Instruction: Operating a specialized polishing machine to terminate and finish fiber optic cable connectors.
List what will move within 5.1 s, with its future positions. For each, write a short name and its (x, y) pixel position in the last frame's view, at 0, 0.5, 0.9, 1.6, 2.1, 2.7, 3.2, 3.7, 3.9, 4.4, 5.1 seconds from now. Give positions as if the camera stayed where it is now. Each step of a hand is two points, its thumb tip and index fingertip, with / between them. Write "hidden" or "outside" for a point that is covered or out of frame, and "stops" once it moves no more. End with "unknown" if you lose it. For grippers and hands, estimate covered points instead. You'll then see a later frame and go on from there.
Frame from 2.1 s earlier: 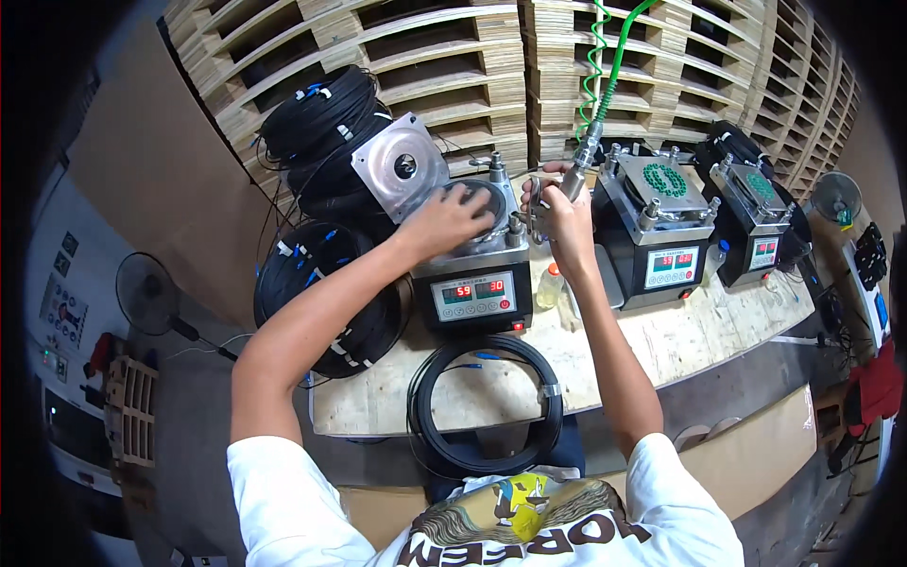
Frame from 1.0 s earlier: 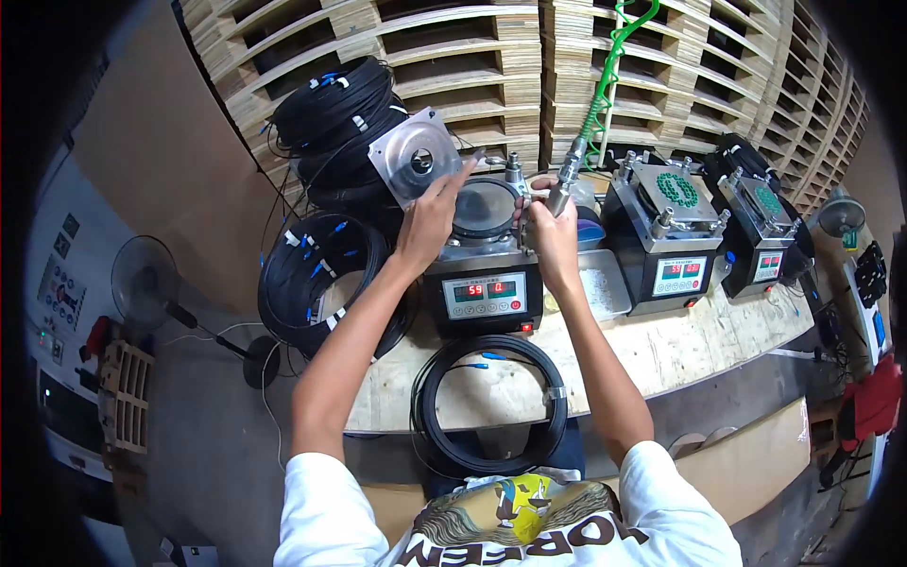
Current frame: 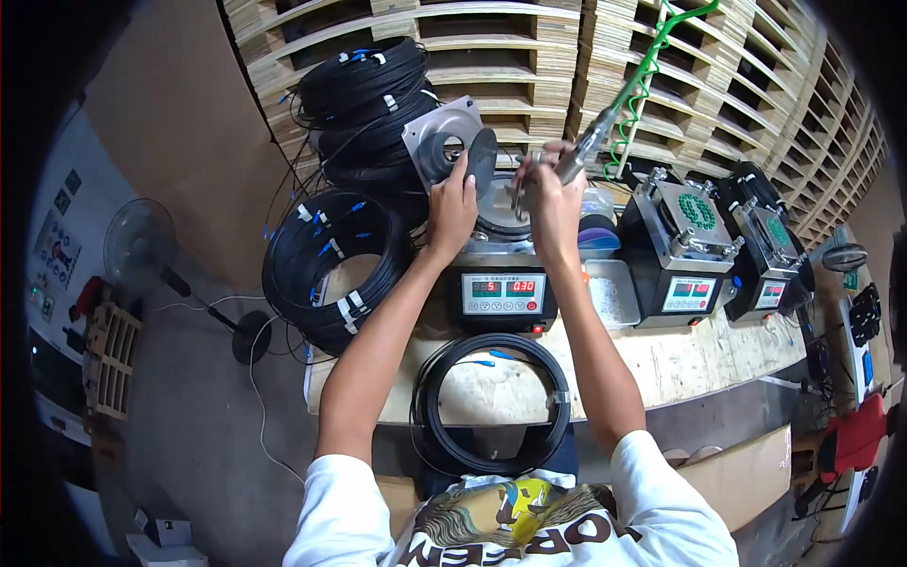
metal spray gun on green hose: (546, 177) (611, 184) (633, 199) (656, 172) (713, 140) (700, 165) (696, 157) stops
round dark polishing pad: (480, 162) (513, 199) stops
small clear bottle with orange cap: (576, 292) (576, 292) (576, 292) (576, 292) (576, 292) (576, 292) (574, 291) (566, 195) (549, 200) (499, 177) (520, 187)
left hand: (478, 176)/(471, 150) (494, 185)/(514, 166) (496, 224)/(515, 210) (497, 190)/(495, 187) (412, 175)/(410, 168) (429, 173)/(413, 171) (434, 178)/(414, 173) (439, 178)/(418, 174) (443, 178)/(422, 172) (448, 179)/(429, 172) (447, 178)/(429, 172)
right hand: (545, 160)/(556, 146) (602, 172)/(607, 155) (623, 187)/(625, 168) (637, 160)/(637, 163) (702, 137)/(710, 139) (675, 184)/(673, 168) (577, 303)/(591, 276) (574, 213)/(569, 181) (568, 215)/(552, 185) (520, 185)/(514, 167) (533, 202)/(531, 177)

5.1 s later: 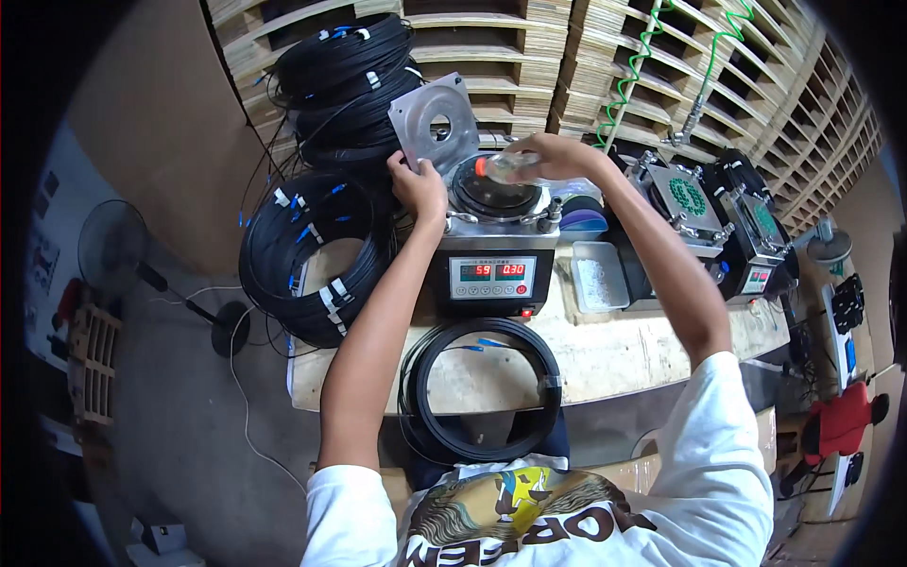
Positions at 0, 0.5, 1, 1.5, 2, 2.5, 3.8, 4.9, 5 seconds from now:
square metal polishing fixture with blue ring: (437, 126) (436, 123) (438, 130) (439, 129) (491, 136) (487, 161) (490, 173) stops
small clear bottle with orange cap: (507, 167) (580, 256) (562, 279) stops
left hand: (426, 158)/(407, 153) (420, 157)/(398, 151) (424, 159)/(417, 151) (438, 174)/(423, 184) (452, 167)/(444, 147) (448, 170)/(438, 159) (422, 279)/(421, 264) (438, 358)/(424, 338) (438, 359)/(422, 334)
right hand: (518, 183)/(514, 157) (568, 265)/(582, 238) (577, 236)/(588, 214) (413, 79)/(428, 89) (531, 126)/(539, 111) (535, 166)/(536, 145) (564, 262)/(563, 258) (527, 349)/(540, 335) (528, 349)/(540, 335)

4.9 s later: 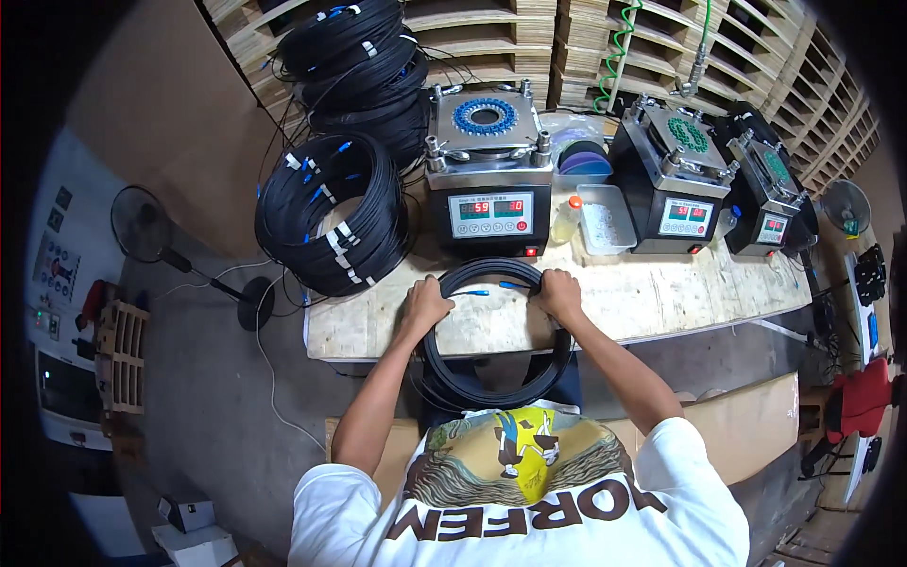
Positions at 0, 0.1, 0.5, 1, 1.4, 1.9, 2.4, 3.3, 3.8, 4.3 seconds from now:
black fiber cable coil with blue connectors: (495, 333) (494, 333) (491, 336) (490, 336) (491, 332) (494, 322) (491, 317) (496, 318) (496, 318) (521, 313)
left hand: (449, 304)/(436, 285) (449, 304)/(434, 282) (450, 307)/(440, 286) (406, 283)/(398, 267) (464, 242)/(471, 229) (498, 242)/(511, 233) (506, 234)/(514, 233) (514, 258)/(514, 243) (513, 267)/(517, 254) (505, 268)/(510, 259)
right hand: (539, 295)/(552, 282) (539, 295)/(552, 281) (539, 300)/(545, 279) (554, 279)/(559, 264) (534, 238)/(522, 234) (514, 247)/(502, 249) (516, 257)/(505, 249) (512, 275)/(504, 268) (514, 278)/(505, 274) (572, 236)/(566, 228)

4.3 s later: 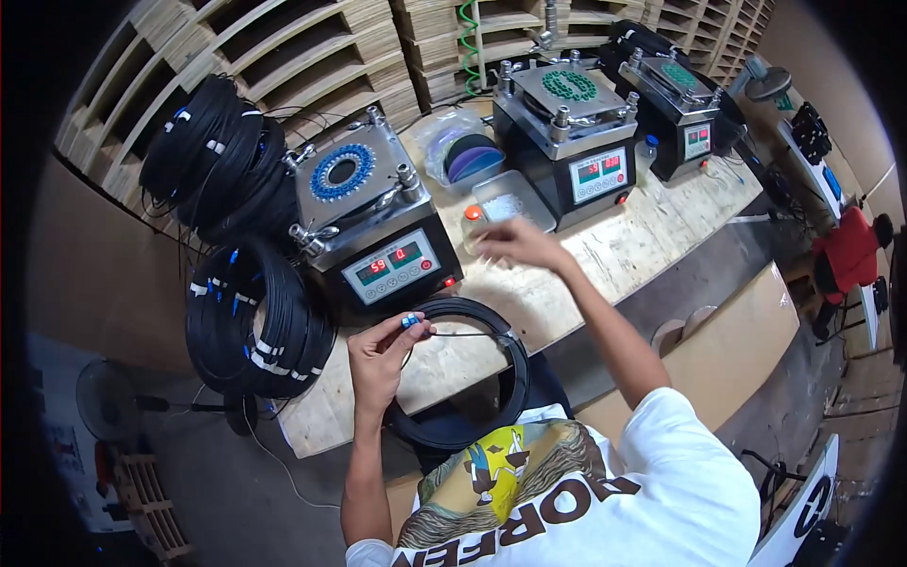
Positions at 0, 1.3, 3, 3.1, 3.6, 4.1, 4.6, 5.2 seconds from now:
black fiber cable coil with blue connectors: (455, 373) (438, 384) (438, 382) (441, 380) (453, 373) (446, 375) (445, 377) (431, 385)
left hand: (425, 326)/(427, 314) (459, 315)/(460, 301) (464, 325)/(466, 316) (454, 328)/(457, 320) (451, 334)/(455, 321) (450, 333)/(457, 319) (450, 326)/(456, 316) (459, 321)/(462, 315)
right hand: (488, 251)/(480, 242) (489, 256)/(483, 247) (476, 313)/(463, 303) (475, 311)/(460, 296) (532, 210)/(531, 210) (529, 213)/(530, 213) (534, 216)/(531, 213) (477, 301)/(459, 295)

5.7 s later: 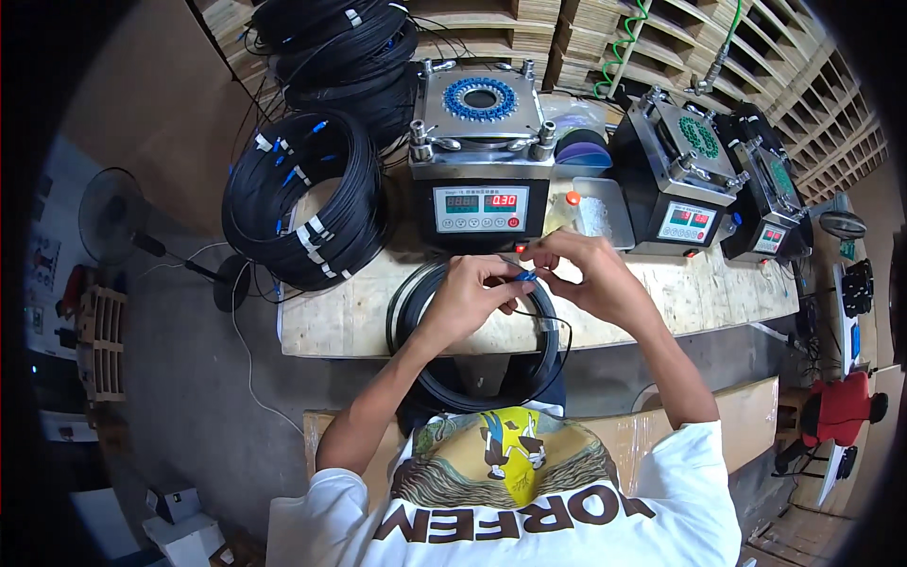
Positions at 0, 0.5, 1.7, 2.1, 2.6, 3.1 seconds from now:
left hand: (531, 287)/(534, 278) (528, 290)/(530, 283) (402, 268)/(398, 259) (450, 291)/(419, 256) (433, 302)/(418, 266) (435, 308)/(425, 295)
right hand: (550, 277)/(534, 257) (540, 276)/(525, 258) (592, 287)/(592, 284) (544, 277)/(551, 278) (531, 297)/(540, 278) (527, 303)/(532, 286)

